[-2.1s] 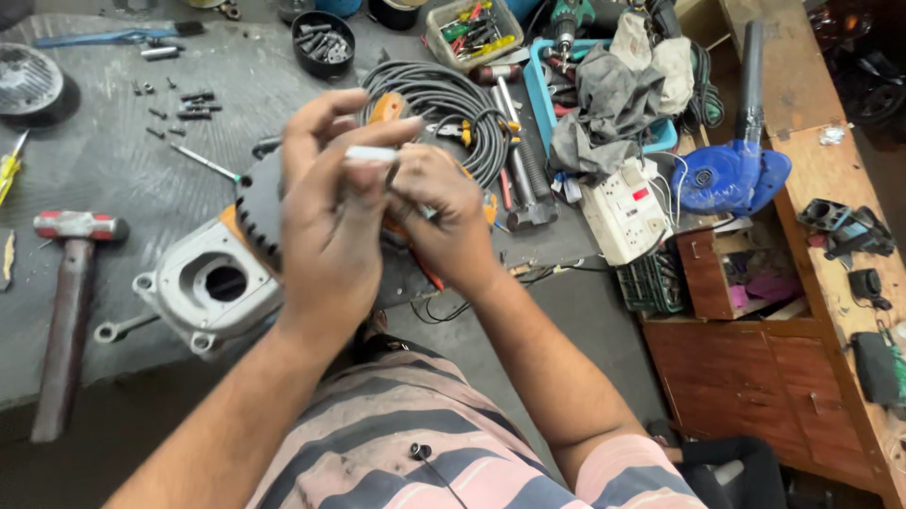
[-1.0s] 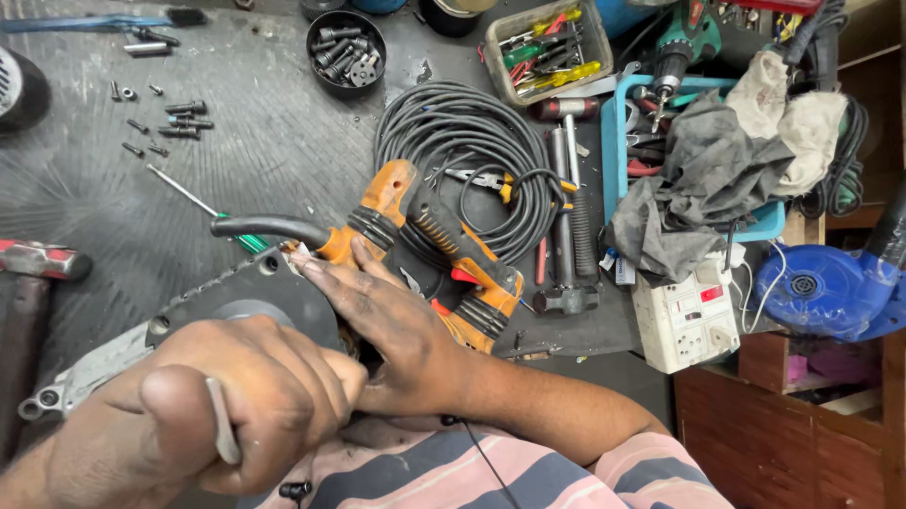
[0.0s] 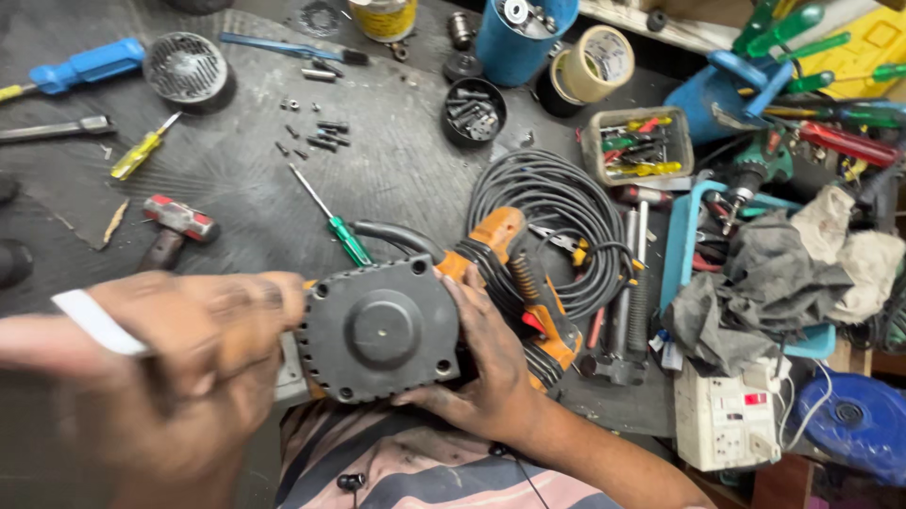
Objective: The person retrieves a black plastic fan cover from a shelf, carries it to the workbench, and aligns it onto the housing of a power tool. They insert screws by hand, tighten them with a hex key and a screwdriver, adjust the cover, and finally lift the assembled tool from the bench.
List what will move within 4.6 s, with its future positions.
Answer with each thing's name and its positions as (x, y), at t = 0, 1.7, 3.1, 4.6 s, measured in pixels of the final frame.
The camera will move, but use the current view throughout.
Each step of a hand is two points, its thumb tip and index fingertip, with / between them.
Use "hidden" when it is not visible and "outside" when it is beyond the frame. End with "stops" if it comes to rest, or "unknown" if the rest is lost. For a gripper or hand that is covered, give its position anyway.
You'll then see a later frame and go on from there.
orange and grey power tool with black fan cover: (389, 325) (382, 329) (398, 309) (402, 335)
silver L-shaped hex key: (106, 325) (309, 305) (341, 313) (385, 248)
left hand: (26, 360)/(197, 403) (116, 419)/(129, 415) (284, 331)/(298, 348) (418, 250)/(439, 239)
right hand: (397, 404)/(449, 279) (401, 419)/(456, 298) (450, 405)/(471, 271) (454, 327)/(456, 230)

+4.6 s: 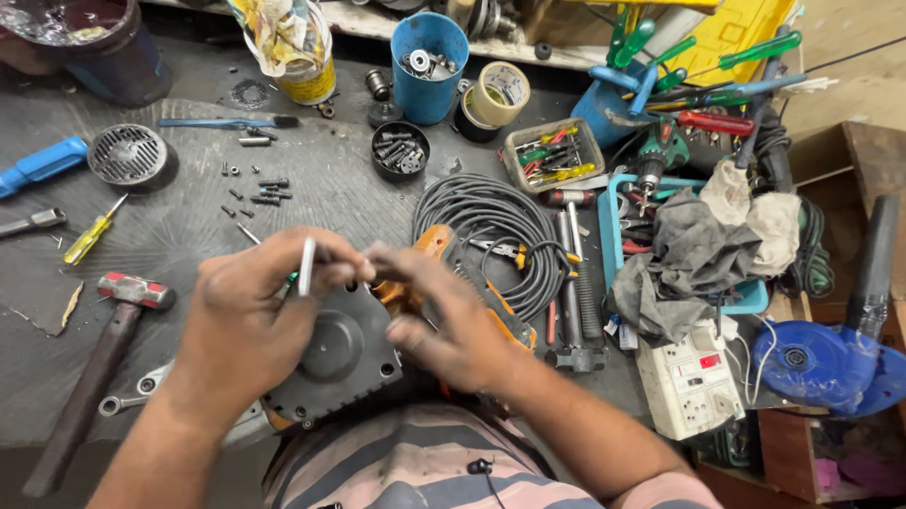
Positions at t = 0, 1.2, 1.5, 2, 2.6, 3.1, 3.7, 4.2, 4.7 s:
orange and grey power tool with black fan cover: (340, 346) (292, 373) (285, 366) (346, 374) (347, 339) (347, 339) (347, 339) (243, 365) (236, 356)
silver L-shaped hex key: (306, 269) (371, 267) (368, 243) (296, 264) (164, 301) (195, 437) (277, 454) hidden hidden
left hand: (337, 266)/(353, 254) (364, 282)/(359, 263) (362, 278)/(363, 254) (374, 283)/(390, 258) (285, 389)/(277, 364) (261, 453)/(253, 438) (277, 444)/(287, 428) (311, 455)/(332, 416) (287, 416)/(292, 422)
right hand: (385, 331)/(376, 248) (362, 281)/(364, 237) (354, 264)/(373, 232) (344, 262)/(388, 260) (416, 466)/(441, 385) (401, 438)/(414, 424) (257, 472)/(231, 438) outside/(201, 490) (228, 507)/(231, 451)

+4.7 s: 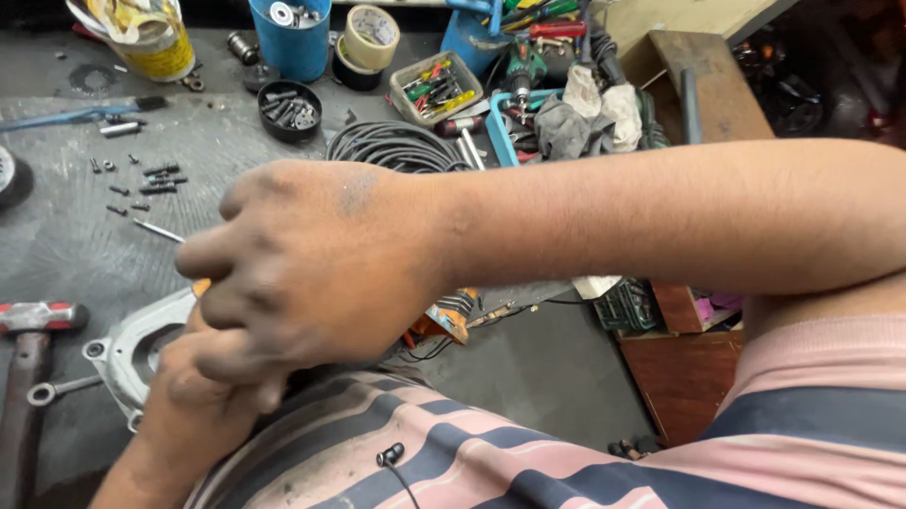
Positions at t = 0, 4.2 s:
orange and grey power tool with black fan cover: (184, 339) (335, 275)
left hand: (265, 362)/(273, 364) (239, 245)/(219, 216)
right hand: (262, 372)/(247, 324) outside

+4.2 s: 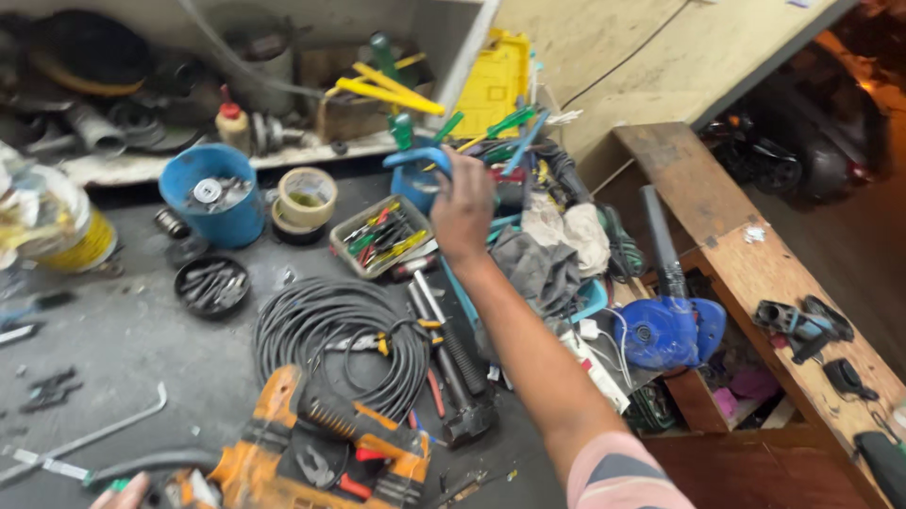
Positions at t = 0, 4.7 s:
orange and grey power tool with black fan cover: (262, 474) outside
right hand: (439, 166)/(446, 133) outside

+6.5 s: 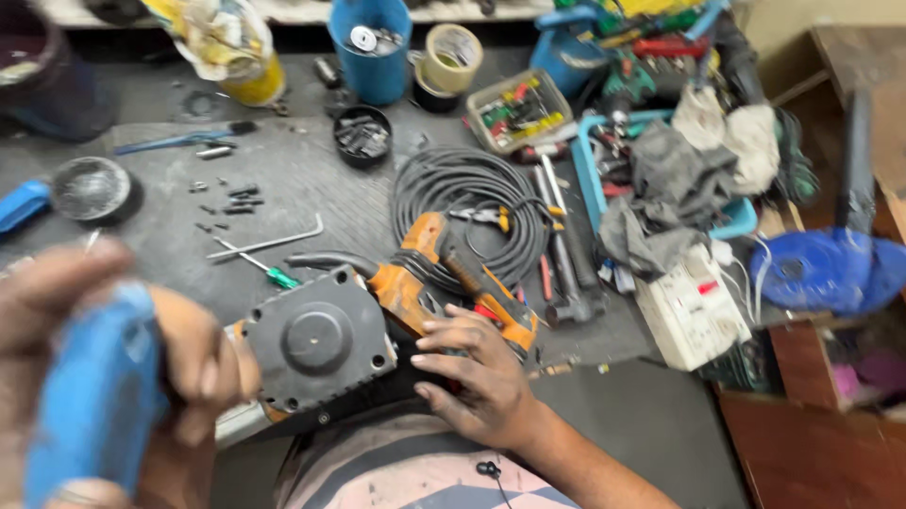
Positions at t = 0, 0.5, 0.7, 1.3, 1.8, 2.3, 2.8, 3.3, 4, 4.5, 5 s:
orange and grey power tool with black fan cover: (326, 339) (271, 341) (249, 349) (223, 360) (283, 361) (237, 350) (180, 388) (211, 314) (247, 294) (342, 265) (254, 345)
blue T-handle hex driver: (96, 396) (203, 475) (218, 414) (264, 391) (269, 478) (236, 416) (202, 352) (167, 287) (199, 291) (219, 294) (174, 300)
left hand: (108, 407)/(115, 252) (242, 500)/(183, 401) (256, 468)/(234, 367) (280, 376)/(226, 374) (319, 449)/(278, 444) (254, 503)/(247, 478) (44, 447)/(99, 405) (155, 290)/(177, 259) (166, 421)/(182, 392) (297, 293)/(260, 314) (152, 398)/(170, 379)
right hand: (421, 387)/(420, 360) (407, 355)/(409, 321) (379, 371)/(377, 309) (296, 388)/(248, 278) (292, 391)/(245, 291) (294, 411)/(246, 301) (281, 440)/(271, 258) (293, 418)/(283, 266) (301, 390)/(287, 288) (298, 358)/(274, 276) (290, 424)/(267, 276)

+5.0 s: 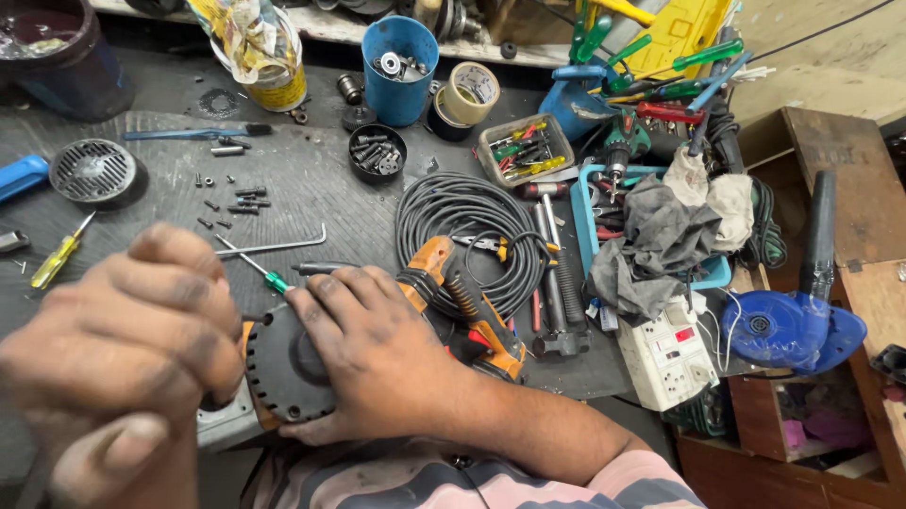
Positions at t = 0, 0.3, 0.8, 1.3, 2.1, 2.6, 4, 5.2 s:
orange and grey power tool with black fan cover: (304, 361) (329, 352) (330, 334) (320, 344) (335, 341) (354, 316) (227, 334) (344, 404)
blue T-handle hex driver: (215, 308) (183, 303) (312, 412) (349, 369) (343, 412) (388, 419) outside outside
left hand: (219, 404)/(217, 386) (257, 313)/(207, 265) (354, 451)/(320, 348) (383, 400)/(328, 332) (390, 384)/(358, 384) (412, 374)/(384, 347) (98, 434)/(166, 341) outside
right hand: (293, 437)/(291, 287) (367, 421)/(348, 295) (385, 407)/(377, 300) (377, 404)/(362, 269) (377, 399)/(366, 271) (372, 387)/(356, 280) (268, 401)/(243, 328) (218, 404)/(244, 324)

